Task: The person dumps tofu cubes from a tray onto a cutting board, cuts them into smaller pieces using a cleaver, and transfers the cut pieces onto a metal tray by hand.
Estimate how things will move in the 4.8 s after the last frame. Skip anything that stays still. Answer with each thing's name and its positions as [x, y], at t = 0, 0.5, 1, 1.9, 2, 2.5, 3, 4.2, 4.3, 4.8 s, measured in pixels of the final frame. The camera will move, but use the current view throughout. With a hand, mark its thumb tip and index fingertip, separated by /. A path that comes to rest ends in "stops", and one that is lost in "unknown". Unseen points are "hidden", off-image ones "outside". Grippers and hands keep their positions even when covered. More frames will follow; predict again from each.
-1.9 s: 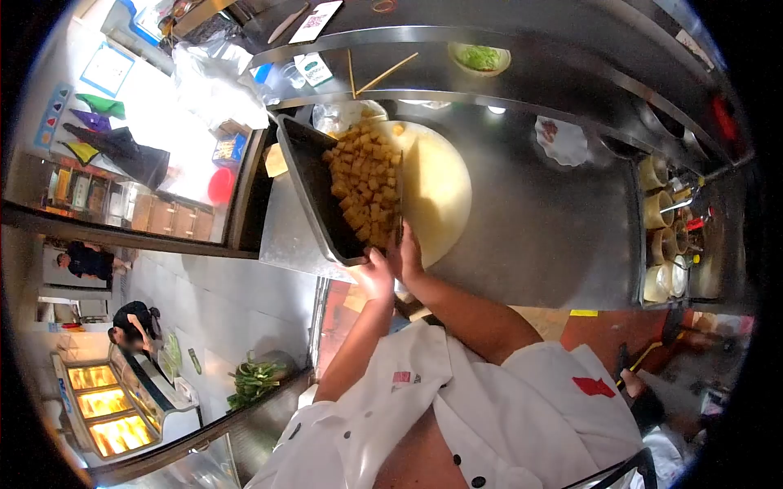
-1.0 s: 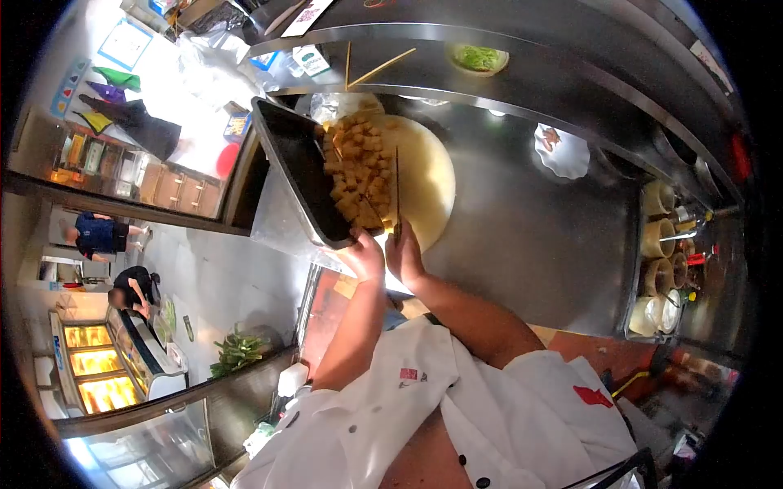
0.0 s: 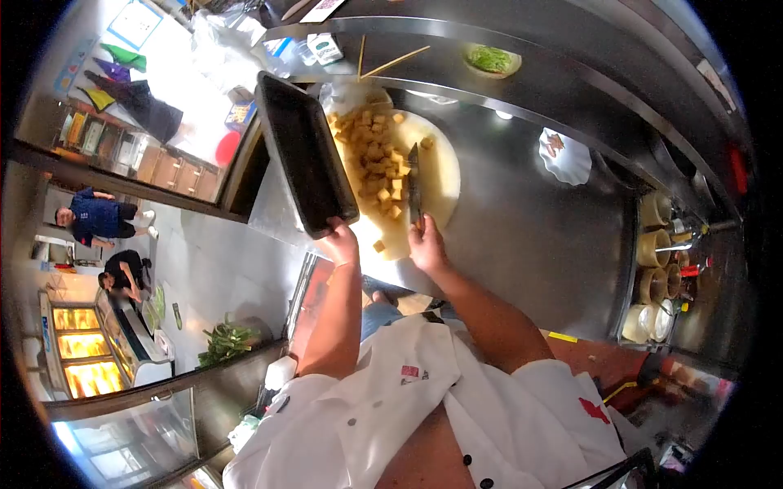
dark rectangular metal tray: [306, 155] [264, 231] [275, 223] [278, 210] stops
cleaver: [415, 187] [420, 213] [423, 224] [429, 243] [426, 242] [427, 224] [431, 229] stops
left hand: [325, 220]/[309, 210] [259, 281]/[259, 282] [258, 265]/[260, 266] [288, 141]/[290, 143] [290, 148]/[291, 151] [309, 137]/[310, 135] [330, 123]/[340, 114] [374, 109]/[376, 100] [382, 107]/[372, 96] [352, 104]/[354, 104]
right hand: [413, 228]/[419, 221] [450, 253]/[462, 252] [438, 268]/[448, 268] [412, 286]/[413, 295] [408, 280]/[409, 291] [409, 267]/[413, 276] [418, 269]/[429, 274] stops

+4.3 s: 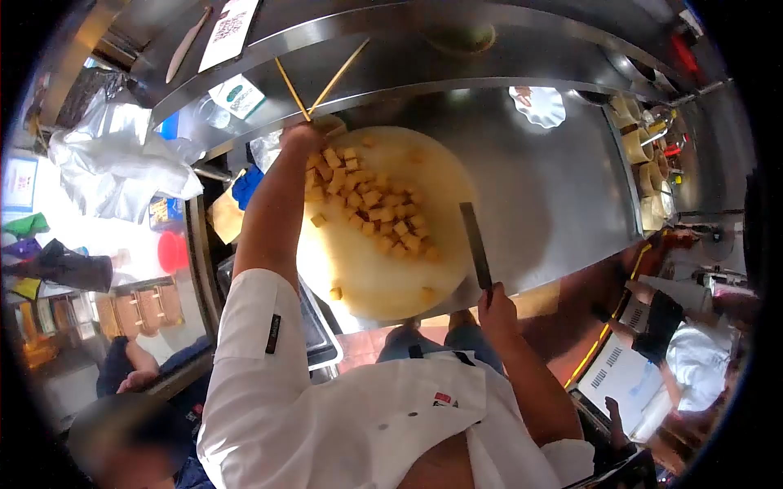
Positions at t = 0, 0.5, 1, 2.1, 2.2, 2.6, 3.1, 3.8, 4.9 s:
cleaver: [476, 246] [476, 245] [478, 242] [475, 244] [476, 244] [476, 242] [475, 243] [476, 244] [474, 227]
left hand: [333, 131]/[310, 123] [306, 148]/[305, 146] [323, 159]/[320, 158] [335, 134]/[334, 130] [343, 138]/[343, 136] [327, 169]/[327, 155] [321, 179]/[312, 166] [343, 164]/[341, 139] [436, 128]/[427, 118]
right hand: [483, 292]/[490, 291] [483, 291]/[492, 289] [488, 288]/[495, 287] [485, 290]/[493, 286] [485, 290]/[494, 285] [484, 287]/[493, 285] [484, 288]/[492, 287] [483, 288]/[492, 289] [500, 268]/[503, 264]

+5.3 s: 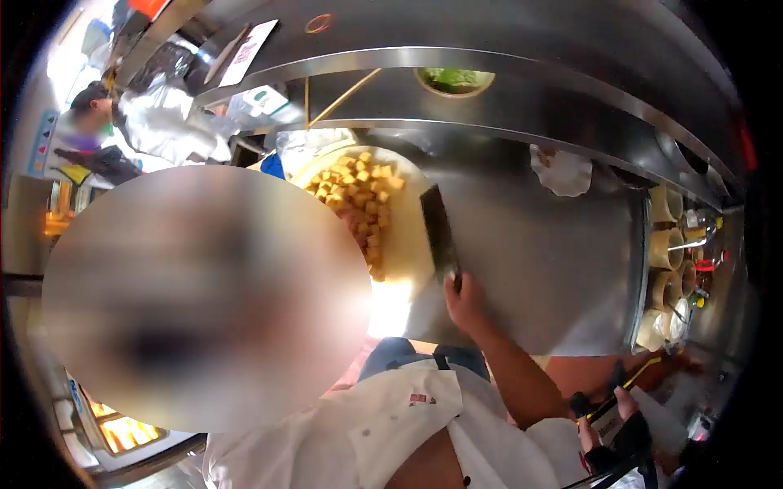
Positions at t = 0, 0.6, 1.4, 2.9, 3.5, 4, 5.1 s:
cleaver: [439, 232] [394, 208] [407, 279] [368, 271] [352, 274] [338, 280] [325, 284]
small batch of tofu pieces: hidden hidden hidden [348, 264] [344, 267] [335, 284] [339, 282]
left hand: [365, 237]/[364, 213] [385, 261]/[367, 228] [306, 276]/[304, 270] [333, 261]/[330, 248] [329, 276]/[326, 257] [323, 289]/[317, 274] [327, 285]/[328, 278]
right hand: [445, 281]/[455, 281] [402, 244]/[414, 242] [413, 324]/[426, 322] [395, 310]/[405, 305] [379, 306]/[389, 302] [368, 310]/[376, 306] [357, 320]/[365, 318]

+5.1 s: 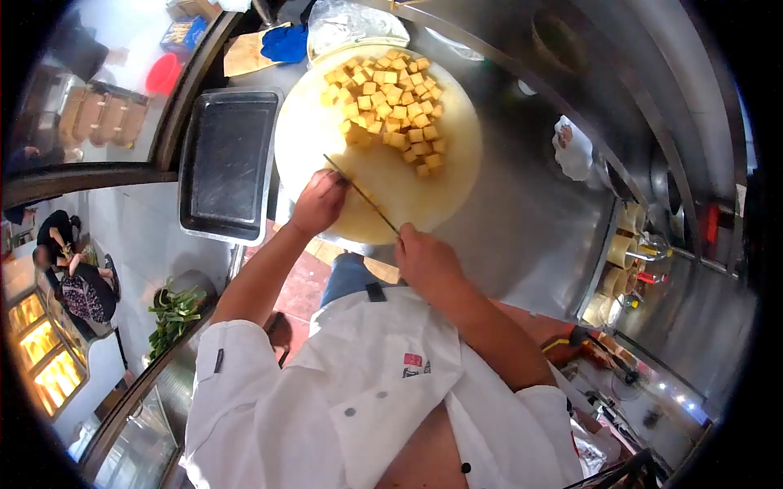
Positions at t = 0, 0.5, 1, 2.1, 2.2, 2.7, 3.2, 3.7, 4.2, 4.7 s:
cleaver: [360, 192] [358, 190] [355, 188] [377, 195] [389, 191] [371, 191] [255, 181] [273, 189] [417, 221] [411, 201]
small batch of tofu pieces: [360, 193] [360, 193] [360, 193] [388, 186] [401, 183] [384, 181] [257, 162] [213, 137] stops
left hand: [342, 193]/[347, 185] [341, 192]/[346, 181] [342, 191]/[347, 181] [343, 218]/[319, 196] [380, 230]/[352, 188] [265, 140]/[251, 136] [271, 178]/[224, 158] [209, 153]/[191, 153] [357, 146]/[334, 93] [351, 144]/[335, 108]
right hand: [400, 244]/[409, 242] [396, 240]/[404, 240] [393, 235]/[401, 238] [413, 242]/[423, 236] [421, 243]/[431, 233] [409, 243]/[418, 224] [283, 205]/[284, 194] [344, 214]/[349, 207] [432, 270]/[438, 271] [428, 251]/[435, 251]

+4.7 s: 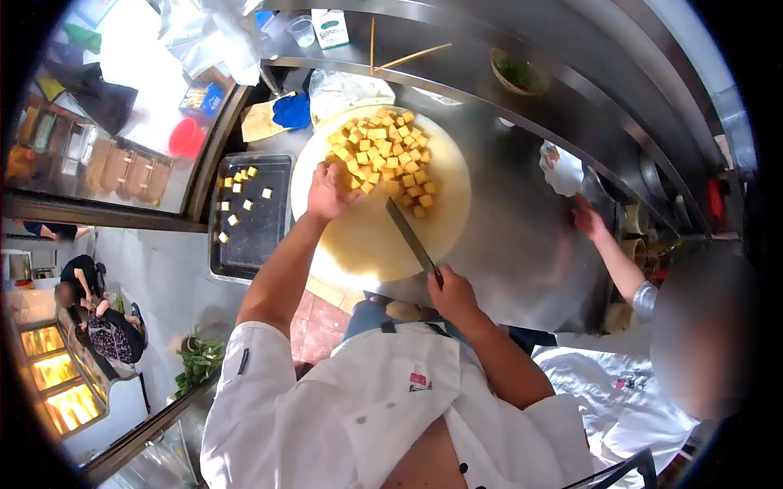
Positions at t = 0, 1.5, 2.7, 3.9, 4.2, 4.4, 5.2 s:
cleaver: [410, 235] [383, 223] [387, 227] [364, 213] stops
left hand: [355, 192]/[338, 163] [354, 200]/[355, 186] [359, 183]/[358, 166] [346, 219]/[344, 195] [355, 238]/[344, 194] [361, 243]/[346, 196] [340, 217]/[346, 206]
right hand: [429, 276]/[436, 276] [403, 260]/[410, 261] [403, 263]/[408, 268] [384, 251]/[394, 252] [384, 253]/[393, 253] [384, 252]/[394, 250] [383, 256]/[390, 256]

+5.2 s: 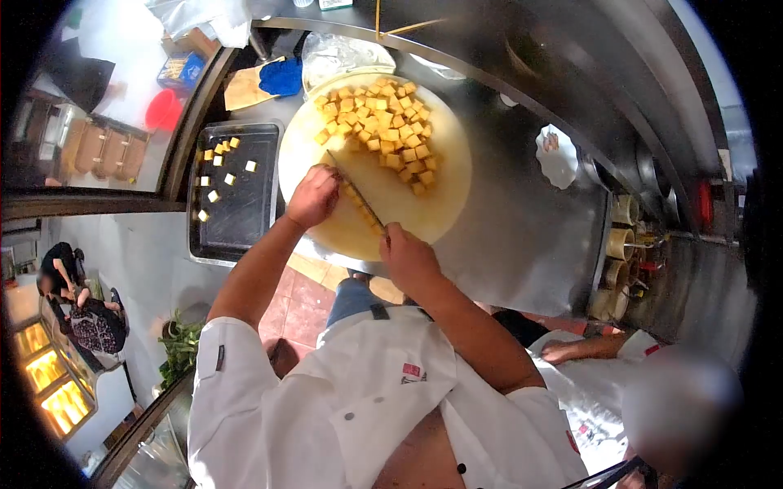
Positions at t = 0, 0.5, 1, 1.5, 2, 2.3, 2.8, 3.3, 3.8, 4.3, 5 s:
cleaver: [356, 191] [351, 187] [357, 197] [350, 187] [357, 192] [362, 196] [368, 202] [353, 217] [373, 232] [456, 239] [462, 237]
small batch of tofu pieces: [360, 203] [360, 203] [360, 203] [360, 203] [360, 203] [360, 203] [378, 191] [372, 204] [354, 192] [358, 194] [346, 186]
left hand: [333, 193]/[340, 181] [335, 189]/[341, 178] [332, 191]/[336, 182] [334, 188]/[337, 180] [331, 194]/[339, 180] [322, 207]/[325, 191] [302, 193]/[282, 178] [406, 222]/[358, 177] [376, 203]/[345, 165] [375, 237]/[364, 183] [393, 240]/[382, 196]
right hand: [384, 240]/[391, 239] [378, 237]/[387, 236] [382, 242]/[388, 238] [380, 245]/[384, 237] [381, 236]/[388, 237] [387, 246]/[393, 245] [408, 250]/[418, 229] [387, 250]/[398, 240] [404, 270]/[413, 262] [467, 288]/[478, 284] [473, 282]/[473, 284]

